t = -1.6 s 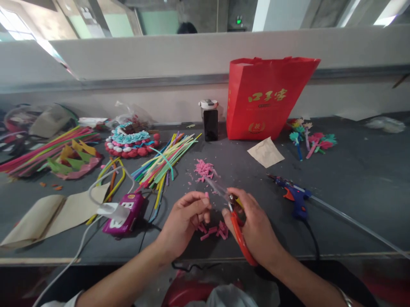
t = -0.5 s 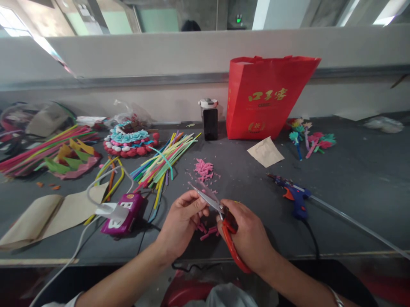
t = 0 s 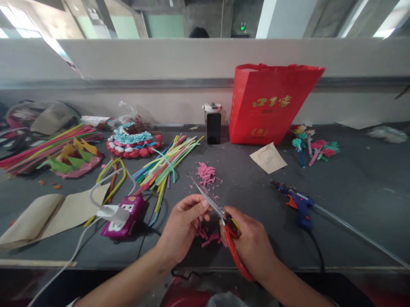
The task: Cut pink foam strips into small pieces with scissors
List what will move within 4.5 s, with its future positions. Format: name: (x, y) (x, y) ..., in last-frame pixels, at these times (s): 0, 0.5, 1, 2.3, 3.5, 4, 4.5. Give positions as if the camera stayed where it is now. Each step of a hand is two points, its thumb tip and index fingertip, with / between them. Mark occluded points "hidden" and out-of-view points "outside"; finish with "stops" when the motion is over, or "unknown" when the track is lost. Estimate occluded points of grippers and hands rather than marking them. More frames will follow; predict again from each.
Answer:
scissors with red and yellow handles: (227, 221) (228, 214) (234, 210) (221, 206) (211, 204) stops
small pink foam strip: hidden hidden hidden (213, 206) (203, 198) (203, 198) (201, 195)
left hand: (211, 203)/(207, 205) (205, 197)/(204, 201) (217, 225)/(219, 231) (216, 212)/(213, 213) (206, 200)/(204, 204) (206, 200)/(204, 203) (202, 198)/(202, 201)
right hand: (230, 227)/(221, 217) (227, 217)/(225, 210) (221, 219)/(221, 210) (232, 225)/(231, 190) unknown

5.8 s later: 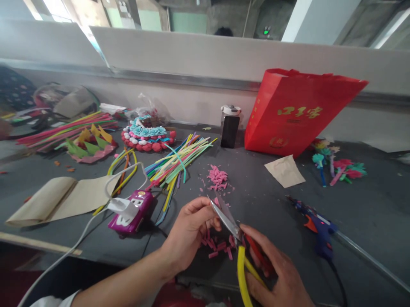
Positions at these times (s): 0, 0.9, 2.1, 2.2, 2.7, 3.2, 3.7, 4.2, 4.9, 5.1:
scissors with red and yellow handles: (238, 238) (242, 242) (243, 245) (243, 245) (243, 245) (243, 245) (244, 245) (248, 244) (260, 235) (252, 229)
small pink foam strip: (216, 202) (218, 204) (219, 204) (219, 204) (221, 206) (219, 204) (219, 204) (219, 204) (233, 231) hidden
left hand: (220, 209)/(216, 213) (224, 211)/(220, 213) (225, 212)/(220, 215) (225, 212)/(220, 215) (226, 213)/(221, 216) (223, 211)/(219, 213) (222, 209)/(218, 212) (222, 210)/(219, 210) (228, 234)/(229, 241) (234, 255)/(238, 261)
right hand: (249, 269)/(243, 230) (251, 268)/(246, 235) (255, 269)/(247, 237) (253, 269)/(246, 238) (253, 272)/(247, 238) (256, 271)/(246, 240) (254, 269)/(247, 239) (253, 267)/(248, 238) (249, 258)/(259, 227) (244, 253)/(253, 224)

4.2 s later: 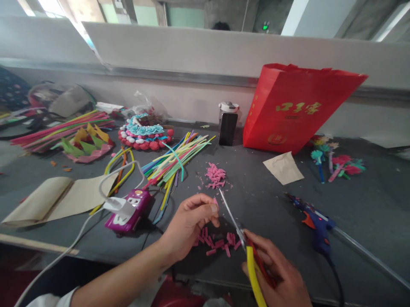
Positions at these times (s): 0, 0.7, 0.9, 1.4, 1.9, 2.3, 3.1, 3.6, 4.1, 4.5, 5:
scissors with red and yellow handles: (245, 241) (257, 233) (249, 226) (248, 222) (253, 223) (243, 241) (240, 245) stops
small pink foam strip: (215, 202) (230, 229) hidden hidden hidden hidden hidden hidden hidden hidden hidden
small pink foam strip: hidden hidden hidden hidden (240, 244) (215, 203) stops
left hand: (218, 208)/(215, 208) (225, 232)/(226, 238) (231, 253)/(235, 258) (232, 252)/(234, 257) (239, 244)/(235, 250) (215, 207)/(215, 216) (217, 209)/(215, 210) (217, 210)/(216, 213) (219, 209)/(217, 215) stops
right hand: (250, 264)/(245, 236) (246, 255)/(256, 225) (241, 251)/(250, 222) (240, 242)/(246, 217) (244, 242)/(253, 217) (241, 264)/(248, 235) (238, 266)/(243, 240) (236, 266)/(241, 241) (238, 265)/(243, 240) stops

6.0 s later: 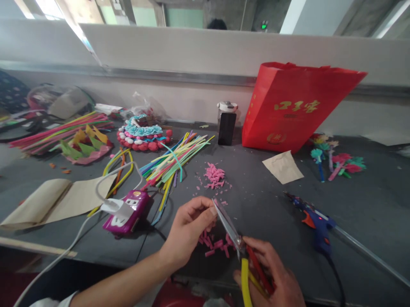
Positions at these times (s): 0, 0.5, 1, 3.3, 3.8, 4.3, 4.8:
scissors with red and yellow handles: (241, 246) (241, 246) (246, 249) hidden hidden (251, 249) (248, 236)
left hand: (217, 209)/(216, 215) (218, 208)/(216, 213) (218, 207)/(216, 212) (217, 210)/(216, 215) (218, 210)/(216, 214) (217, 209)/(215, 214) (224, 216)/(215, 221)

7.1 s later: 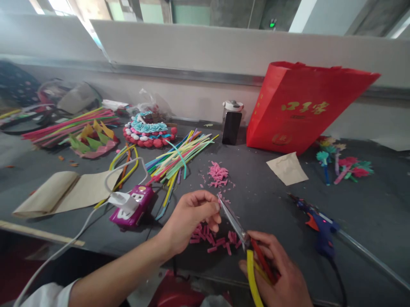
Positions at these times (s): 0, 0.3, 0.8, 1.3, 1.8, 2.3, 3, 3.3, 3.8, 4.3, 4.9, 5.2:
scissors with red and yellow handles: (246, 241) (245, 242) (244, 243) (243, 243) (243, 245) (253, 238) (265, 227) (260, 226) (248, 225) (247, 225) (237, 237) (266, 229)
small pink foam strip: hidden hidden hidden hidden hidden hidden hidden hidden (221, 215) (236, 239) (243, 244) (248, 247)
left hand: (222, 205)/(218, 210) (219, 202)/(215, 208) (222, 206)/(217, 210) (224, 207)/(219, 210) (223, 206)/(219, 210) (222, 197)/(220, 195) (204, 220)/(209, 222) (204, 218)/(208, 224) (224, 206)/(217, 198) (244, 232)/(235, 222) (238, 237)/(237, 223) (240, 229)/(242, 225)
right hand: (246, 260)/(248, 238) (247, 261)/(249, 239) (244, 260)/(246, 240) (244, 262)/(246, 241) (242, 262)/(244, 243) (249, 253)/(254, 238) (255, 244)/(265, 229) (252, 243)/(260, 228) (234, 245)/(246, 224) (234, 243)/(240, 225) (219, 264)/(226, 240) (249, 250)/(251, 226)

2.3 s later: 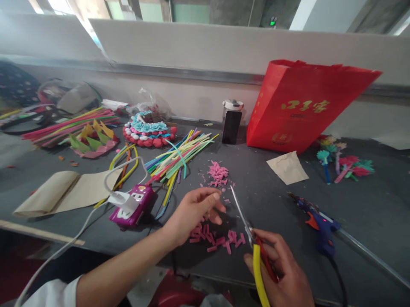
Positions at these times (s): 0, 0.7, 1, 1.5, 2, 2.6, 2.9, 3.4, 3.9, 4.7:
scissors with red and yellow handles: (252, 238) (265, 226) (259, 226) (248, 224) (246, 224) (236, 236) (266, 229) (256, 227) (257, 224) (244, 240)
small pink foam strip: hidden hidden hidden (221, 215) (236, 239) (243, 244) (247, 247) (242, 238) (226, 208) (219, 197)
left hand: (221, 196)/(219, 195) (204, 219)/(209, 222) (203, 218)/(208, 224) (223, 206)/(216, 198) (243, 231)/(235, 222) (238, 236)/(237, 222) (239, 229)/(241, 224) (239, 241)/(240, 247) (231, 220)/(225, 220) (223, 205)/(219, 206)
right hand: (248, 253)/(253, 237) (255, 243)/(264, 228) (251, 242)/(259, 228) (234, 244)/(246, 223) (233, 243)/(239, 224) (218, 264)/(226, 239) (248, 250)/(250, 226) (243, 245)/(249, 222) (246, 241)/(256, 221) (239, 259)/(245, 235)

